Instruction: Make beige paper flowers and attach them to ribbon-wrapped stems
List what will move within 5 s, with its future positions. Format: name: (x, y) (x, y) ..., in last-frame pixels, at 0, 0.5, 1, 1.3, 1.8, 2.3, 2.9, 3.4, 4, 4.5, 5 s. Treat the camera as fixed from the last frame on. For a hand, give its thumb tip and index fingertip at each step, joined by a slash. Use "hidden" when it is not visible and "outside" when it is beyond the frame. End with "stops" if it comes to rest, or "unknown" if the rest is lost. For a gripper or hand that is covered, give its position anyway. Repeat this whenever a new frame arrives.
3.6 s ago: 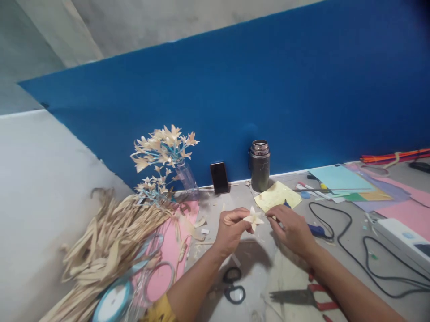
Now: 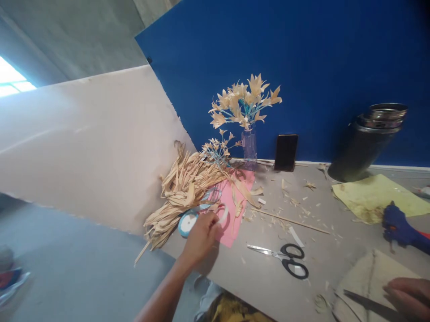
white tape roll: (219, 216) (268, 223) (327, 242) (321, 253) (310, 249) (311, 255) (309, 256) (328, 248) (335, 241) (335, 241) (335, 248)
left hand: (217, 224)/(217, 226) (251, 211)/(257, 230) (310, 243)/(312, 248) (290, 224)/(293, 230) (292, 215)/(298, 231) (294, 222)/(298, 236) (301, 225)/(301, 238) (311, 227)/(322, 243) (334, 243)/(346, 252) (329, 255)/(337, 260) (321, 246)/(328, 247)

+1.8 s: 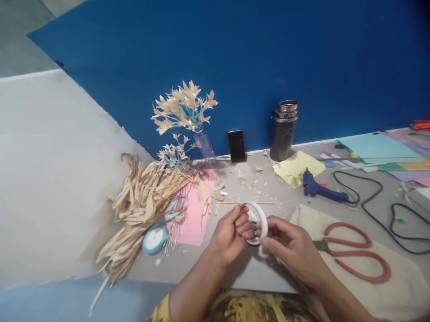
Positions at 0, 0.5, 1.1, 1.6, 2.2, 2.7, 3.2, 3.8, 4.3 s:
white tape roll: (254, 223) (253, 227) (252, 228) (261, 217) (267, 210) (267, 209) (265, 215) (267, 220) (267, 231)
left hand: (240, 200)/(245, 212) (238, 205)/(243, 216) (241, 206)/(246, 216) (244, 205)/(256, 215) (260, 212)/(270, 215) (261, 222)/(266, 224) (255, 217)/(260, 216) (257, 222)/(265, 226) (265, 213)/(267, 241)
right hand: (261, 240)/(258, 236) (266, 231)/(261, 238) (267, 242)/(258, 239) (276, 220)/(267, 228) (276, 205)/(270, 212) (273, 206)/(267, 212) (275, 218)/(271, 217) (275, 219)/(270, 220) (274, 220)/(268, 226)

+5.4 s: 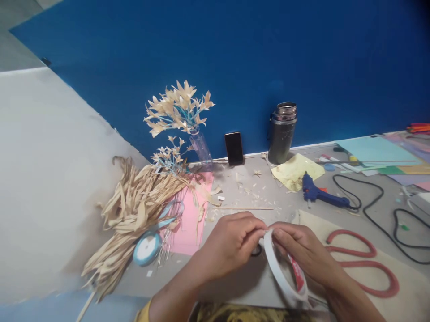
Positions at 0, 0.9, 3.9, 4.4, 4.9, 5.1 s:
white tape roll: (285, 267) (266, 247) (212, 217) (215, 226) (242, 233) (238, 229)
black-handled scissors: (255, 250) (255, 250) (255, 214) (252, 240) stops
short piece of white tape: hidden hidden hidden (204, 210) (247, 218) (247, 224)
left hand: (264, 232)/(271, 238) (254, 215)/(253, 224) (200, 196)/(198, 198) (199, 205)/(199, 208) (245, 215)/(250, 213) (237, 214)/(240, 210)
right hand: (271, 228)/(284, 252) (270, 229)/(261, 232) (265, 222)/(264, 220) (257, 242)/(260, 244) (253, 226)/(250, 223) (254, 225)/(254, 231)

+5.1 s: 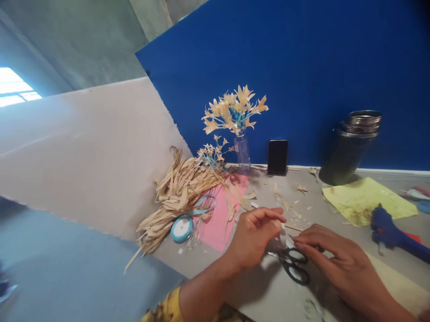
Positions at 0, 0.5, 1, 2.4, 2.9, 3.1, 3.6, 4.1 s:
white tape roll: (281, 240) (211, 215) (215, 215) stops
short piece of white tape: (290, 239) (299, 228) (305, 224) (303, 227) (307, 240) (307, 242) (305, 233) (294, 218)
left hand: (281, 225)/(285, 221) (222, 238)/(228, 237) (309, 220)/(302, 227) (302, 229)/(299, 232) (310, 233)/(304, 240) (311, 237)/(304, 243) (310, 240)/(302, 235) (287, 214)/(288, 223)
right hand: (298, 243)/(296, 250) (299, 228)/(307, 244) (304, 227)/(312, 244) (307, 225)/(310, 236) (306, 237)/(317, 252) (307, 240)/(317, 255) (305, 233)/(313, 246) (318, 220)/(313, 228)

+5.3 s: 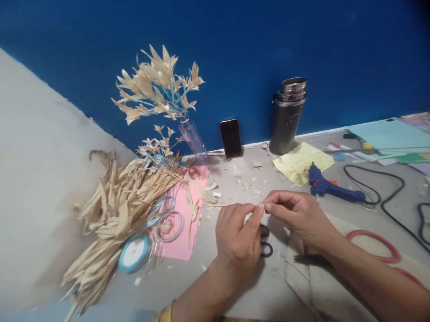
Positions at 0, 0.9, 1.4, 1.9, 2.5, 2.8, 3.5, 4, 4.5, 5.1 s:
short piece of white tape: (263, 207) (262, 212) (260, 217) (259, 218) (257, 215) (257, 218) (256, 218) (257, 217) (261, 217) (258, 221)
left hand: (253, 219)/(268, 209) (258, 215)/(261, 217) (253, 218)/(261, 222) (253, 218)/(261, 222) (256, 216)/(260, 217) (256, 218)/(259, 221) (256, 218)/(257, 220) (255, 217)/(258, 223) (260, 216)/(258, 219) (253, 221)/(260, 228)
right hand: (262, 205)/(264, 213) (266, 213)/(269, 222) (266, 215)/(265, 224) (264, 216)/(264, 223) (263, 214)/(261, 223) (263, 217)/(262, 227) (261, 217)/(259, 228) (261, 217)/(260, 227) (265, 217)/(267, 226) (264, 218)/(266, 230)

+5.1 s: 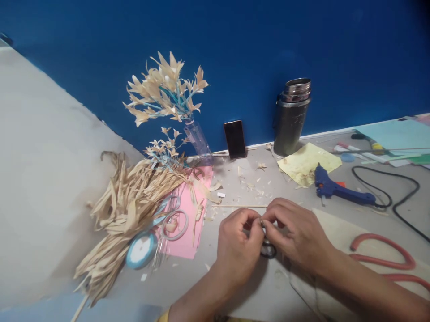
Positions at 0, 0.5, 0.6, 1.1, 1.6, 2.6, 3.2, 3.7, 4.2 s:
short piece of white tape: (261, 221) (261, 219) (260, 220) (255, 219) (256, 218) (249, 214) (247, 215) (243, 216) (214, 213)
left hand: (256, 221)/(263, 228) (258, 220)/(261, 226) (257, 220)/(260, 225) (250, 213)/(252, 223) (257, 216)/(254, 226) (242, 209)/(237, 219) (242, 208)/(237, 220) (239, 208)/(235, 222) (216, 211)/(211, 216)
right hand: (267, 219)/(270, 230) (266, 220)/(267, 229) (266, 220)/(267, 230) (264, 219)/(268, 224) (266, 225)/(270, 229) (269, 218)/(277, 225) (271, 218)/(282, 226) (273, 219)/(282, 227) (283, 212)/(289, 217)

